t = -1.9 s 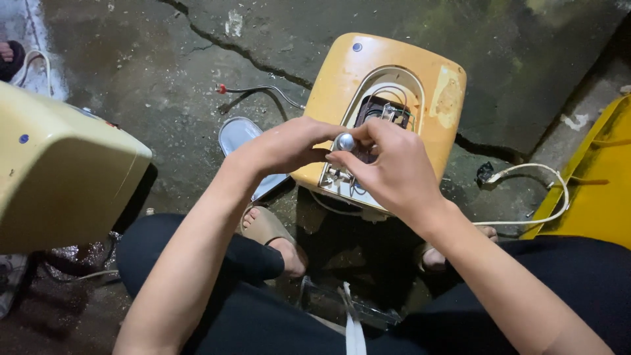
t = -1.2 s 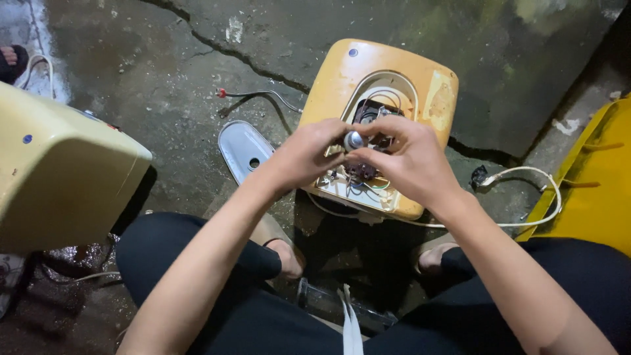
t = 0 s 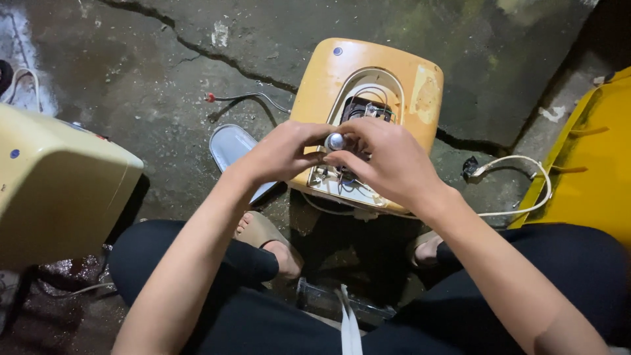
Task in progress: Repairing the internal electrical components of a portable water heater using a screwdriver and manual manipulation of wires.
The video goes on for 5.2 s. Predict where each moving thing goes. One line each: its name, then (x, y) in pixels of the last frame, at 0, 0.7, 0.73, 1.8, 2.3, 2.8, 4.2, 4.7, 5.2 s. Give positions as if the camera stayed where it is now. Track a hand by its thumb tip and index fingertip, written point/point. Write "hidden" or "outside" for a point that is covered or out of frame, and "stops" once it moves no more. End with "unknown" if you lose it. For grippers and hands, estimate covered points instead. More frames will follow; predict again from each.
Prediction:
left hand: (326, 159)/(341, 141) (334, 158)/(325, 144) (334, 158)/(324, 145) (328, 159)/(315, 155) (326, 163)/(328, 151) (336, 160)/(323, 158) (340, 159)/(333, 139) (335, 154)/(326, 138) (332, 150)/(320, 149)
right hand: (333, 155)/(340, 134) (335, 154)/(328, 133) (334, 154)/(328, 132) (321, 162)/(320, 125) (323, 152)/(329, 130) (325, 156)/(322, 132) (328, 153)/(330, 133) (325, 151)/(329, 127) (325, 153)/(325, 122)

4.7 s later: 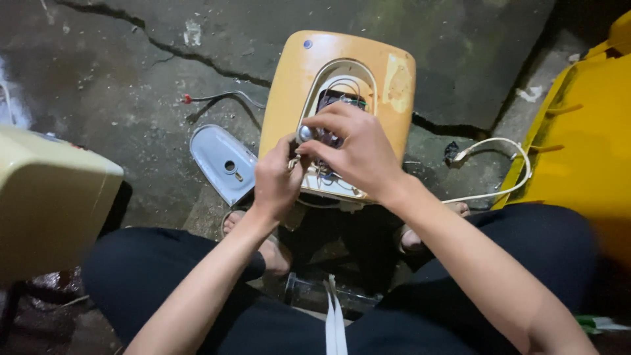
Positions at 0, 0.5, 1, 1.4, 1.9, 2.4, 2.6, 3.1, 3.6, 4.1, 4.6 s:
left hand: (314, 150)/(302, 135) (310, 147)/(298, 146) (309, 155)/(301, 146) (306, 160)/(312, 142) (312, 156)/(308, 143) (311, 149)/(293, 152) (300, 157)/(307, 146) (313, 163)/(315, 132) (318, 154)/(289, 138) (303, 160)/(301, 149) (313, 154)/(306, 142)

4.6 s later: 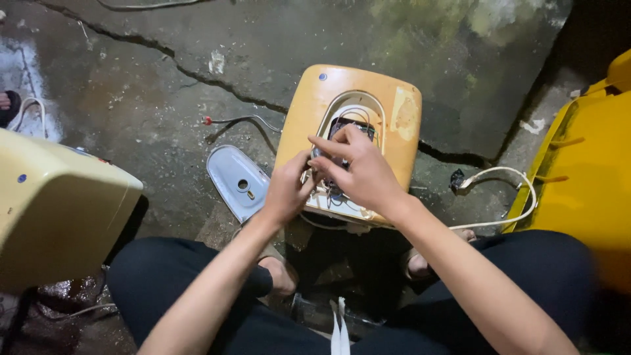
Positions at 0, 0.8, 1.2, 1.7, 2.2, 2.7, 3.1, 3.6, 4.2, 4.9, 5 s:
left hand: (324, 173)/(318, 162) (330, 171)/(309, 167) (328, 174)/(317, 165) (313, 170)/(314, 156) (321, 177)/(326, 167) (326, 180)/(327, 143) (325, 173)/(318, 154) (332, 169)/(310, 162) (321, 175)/(312, 166) (319, 175)/(315, 163) (315, 172)/(323, 151)
right hand: (315, 162)/(310, 140) (314, 165)/(314, 144) (318, 163)/(317, 138) (321, 161)/(321, 139) (309, 169)/(314, 152) (312, 163)/(311, 144) (325, 175)/(320, 150) (314, 159)/(321, 138) (323, 162)/(309, 144) (317, 158)/(317, 137) (319, 159)/(318, 137)

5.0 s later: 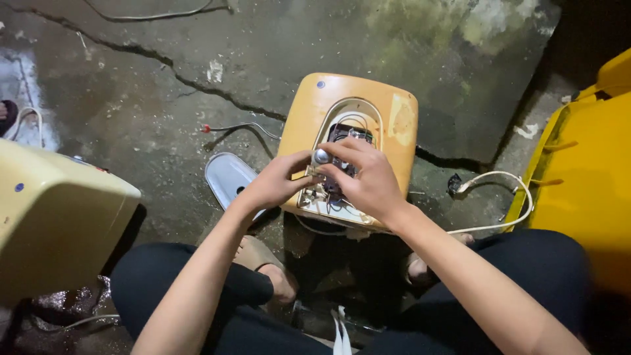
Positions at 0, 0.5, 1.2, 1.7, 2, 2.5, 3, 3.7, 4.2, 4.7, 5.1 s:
screwdriver with metal-capped handle: (320, 158) (329, 165) (312, 168) (325, 178) (328, 177) hidden hidden (291, 196) (345, 221) (342, 189) (382, 186)
left hand: (315, 182)/(323, 161) (328, 188)/(321, 171) (333, 180)/(313, 170) (332, 193)/(338, 167) (311, 186)/(336, 161) (317, 177)/(309, 183) (324, 187)/(319, 183) (296, 187)/(296, 198) (365, 244)/(367, 232) (351, 217)/(351, 193) (312, 177)/(312, 166)
right hand: (320, 170)/(319, 148) (334, 173)/(330, 147) (350, 189)/(349, 171) (334, 202)/(333, 178) (339, 213)/(334, 182) (345, 247)/(348, 229) (356, 236)/(355, 221) (358, 232)/(354, 213) (342, 205)/(332, 212) (337, 207)/(344, 176) (374, 195)/(366, 191)

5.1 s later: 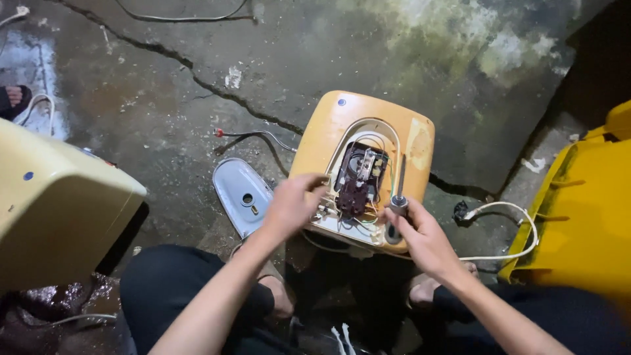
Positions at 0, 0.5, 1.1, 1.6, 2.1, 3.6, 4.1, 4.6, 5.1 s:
screwdriver with metal-capped handle: (397, 205) (375, 244) (366, 208) (312, 171) (318, 180) (328, 190) (335, 185) stops
left hand: (327, 190)/(328, 179) (328, 198)/(337, 171) (343, 206)/(362, 186) (329, 183)/(323, 176) (332, 196)/(326, 190) (328, 207)/(328, 191) (326, 204)/(341, 173) (333, 200)/(331, 180) (326, 196)/(332, 175)
right hand: (389, 213)/(381, 209) (364, 234)/(362, 227) (381, 179)/(367, 180) (402, 177)/(391, 186) (380, 183)/(378, 173) (327, 198)/(328, 179) (331, 193)/(334, 175) (329, 192)/(331, 167) (331, 192)/(332, 175)

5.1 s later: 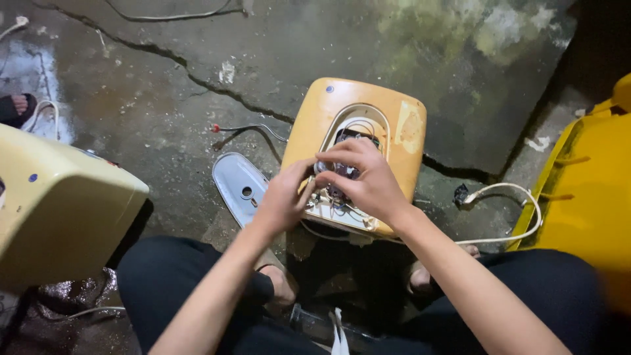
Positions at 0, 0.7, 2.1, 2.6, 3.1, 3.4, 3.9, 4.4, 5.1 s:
left hand: (316, 182)/(321, 160) (332, 183)/(322, 167) (328, 186)/(337, 150) (325, 181)/(323, 157) (324, 175)/(324, 160) (329, 184)/(330, 157) (331, 182)/(328, 156) (333, 179)/(326, 160) (325, 179)/(330, 160)

